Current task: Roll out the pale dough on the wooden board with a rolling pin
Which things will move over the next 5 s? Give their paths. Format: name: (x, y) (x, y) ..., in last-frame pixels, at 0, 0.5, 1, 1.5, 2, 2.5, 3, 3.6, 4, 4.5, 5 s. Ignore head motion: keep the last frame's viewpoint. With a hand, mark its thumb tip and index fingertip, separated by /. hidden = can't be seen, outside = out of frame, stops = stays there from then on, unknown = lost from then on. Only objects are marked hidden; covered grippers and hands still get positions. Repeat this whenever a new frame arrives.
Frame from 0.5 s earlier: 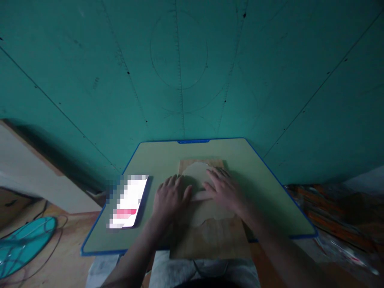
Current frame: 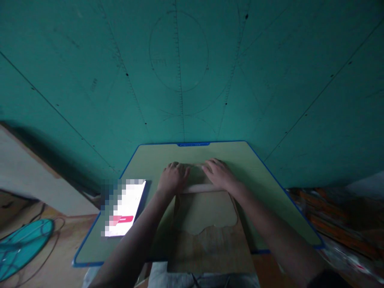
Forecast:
wooden rolling pin: (196, 189) (196, 210) (195, 206) (197, 216) (196, 199) (196, 213) (196, 188) (195, 189) (194, 189) (196, 203) (195, 201)
left hand: (188, 169)/(185, 172) (191, 207)/(184, 195) (194, 205)/(187, 194) (192, 224)/(188, 209) (192, 187)/(183, 177) (190, 209)/(186, 194) (187, 171)/(185, 170) (192, 179)/(190, 170) (190, 182)/(193, 177) (194, 202)/(188, 185) (194, 197)/(187, 185)
right hand: (203, 167)/(203, 166) (205, 201)/(206, 189) (200, 211)/(203, 189) (204, 224)/(206, 201) (196, 191)/(202, 171) (199, 227)/(201, 198) (202, 172)/(203, 167) (207, 170)/(203, 167) (208, 172)/(204, 173) (207, 196)/(206, 180) (202, 198)/(205, 180)

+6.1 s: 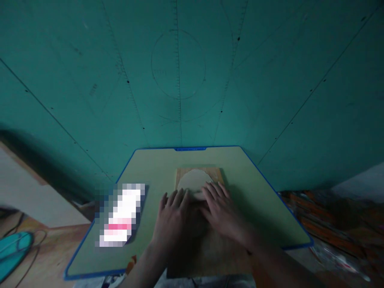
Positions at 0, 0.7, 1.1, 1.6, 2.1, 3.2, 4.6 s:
wooden rolling pin: (194, 196) (193, 186) (194, 180) (192, 173) (192, 177) (196, 192) (191, 192)
left hand: (190, 206)/(190, 194) (194, 186)/(188, 177) (191, 172)/(187, 171) (185, 159)/(183, 163) (188, 166)/(185, 166) (199, 208)/(190, 190) (188, 179)/(182, 172)
right hand: (199, 206)/(200, 189) (206, 194)/(199, 185) (200, 181)/(198, 173) (198, 161)/(197, 163) (201, 167)/(199, 165) (210, 197)/(205, 188) (207, 179)/(205, 176)

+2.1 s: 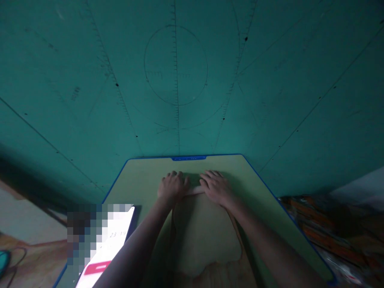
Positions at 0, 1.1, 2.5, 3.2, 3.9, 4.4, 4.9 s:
wooden rolling pin: (190, 191) (195, 213) (189, 211) (197, 234) (200, 247) stops
left hand: (186, 179)/(183, 178) (200, 233)/(189, 209) (186, 196)/(179, 187) (176, 223)/(175, 227) (176, 239)/(175, 244) (176, 239)/(174, 245) (178, 237)/(176, 241)
right hand: (200, 179)/(198, 176) (212, 220)/(206, 207) (207, 196)/(205, 191) (219, 220)/(219, 227) (284, 231)/(252, 220) (272, 232)/(255, 210) (267, 227)/(263, 222)

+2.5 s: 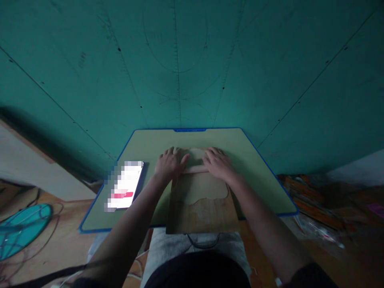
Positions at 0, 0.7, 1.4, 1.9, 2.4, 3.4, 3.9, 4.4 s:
wooden rolling pin: (189, 170) (194, 183) (197, 191) stops
left hand: (186, 157)/(181, 152) (178, 174)/(177, 178) (178, 184)/(177, 189) stops
right hand: (205, 158)/(203, 155) (213, 173)/(212, 179) (262, 174)/(238, 169) (253, 176)/(242, 162) (247, 167)/(246, 167) (235, 190)/(230, 183) stops

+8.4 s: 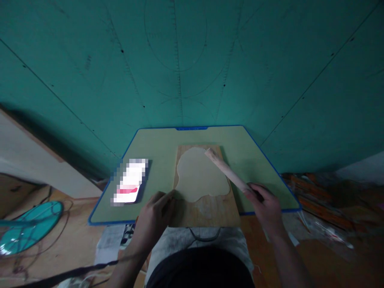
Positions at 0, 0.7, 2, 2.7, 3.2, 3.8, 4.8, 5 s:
wooden rolling pin: (232, 177) (230, 176) (199, 170) (196, 174) stops
right hand: (244, 189)/(243, 189) (243, 188)/(243, 189) (213, 181)/(213, 180) (212, 182)/(212, 181) stops

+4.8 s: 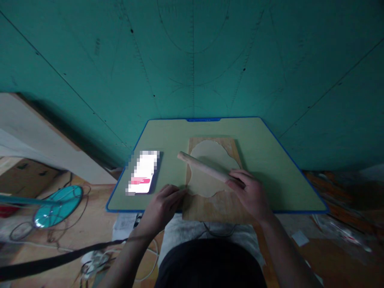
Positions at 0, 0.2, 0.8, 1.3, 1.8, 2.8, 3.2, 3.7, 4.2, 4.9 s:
left hand: (181, 195)/(189, 192) (181, 197)/(190, 192) (179, 190)/(183, 191) (177, 195)/(183, 195) (182, 193)/(181, 199) (167, 187)/(171, 185) (166, 187)/(170, 186) (167, 189)/(171, 191) (168, 187)/(172, 187) (122, 227)/(123, 233)

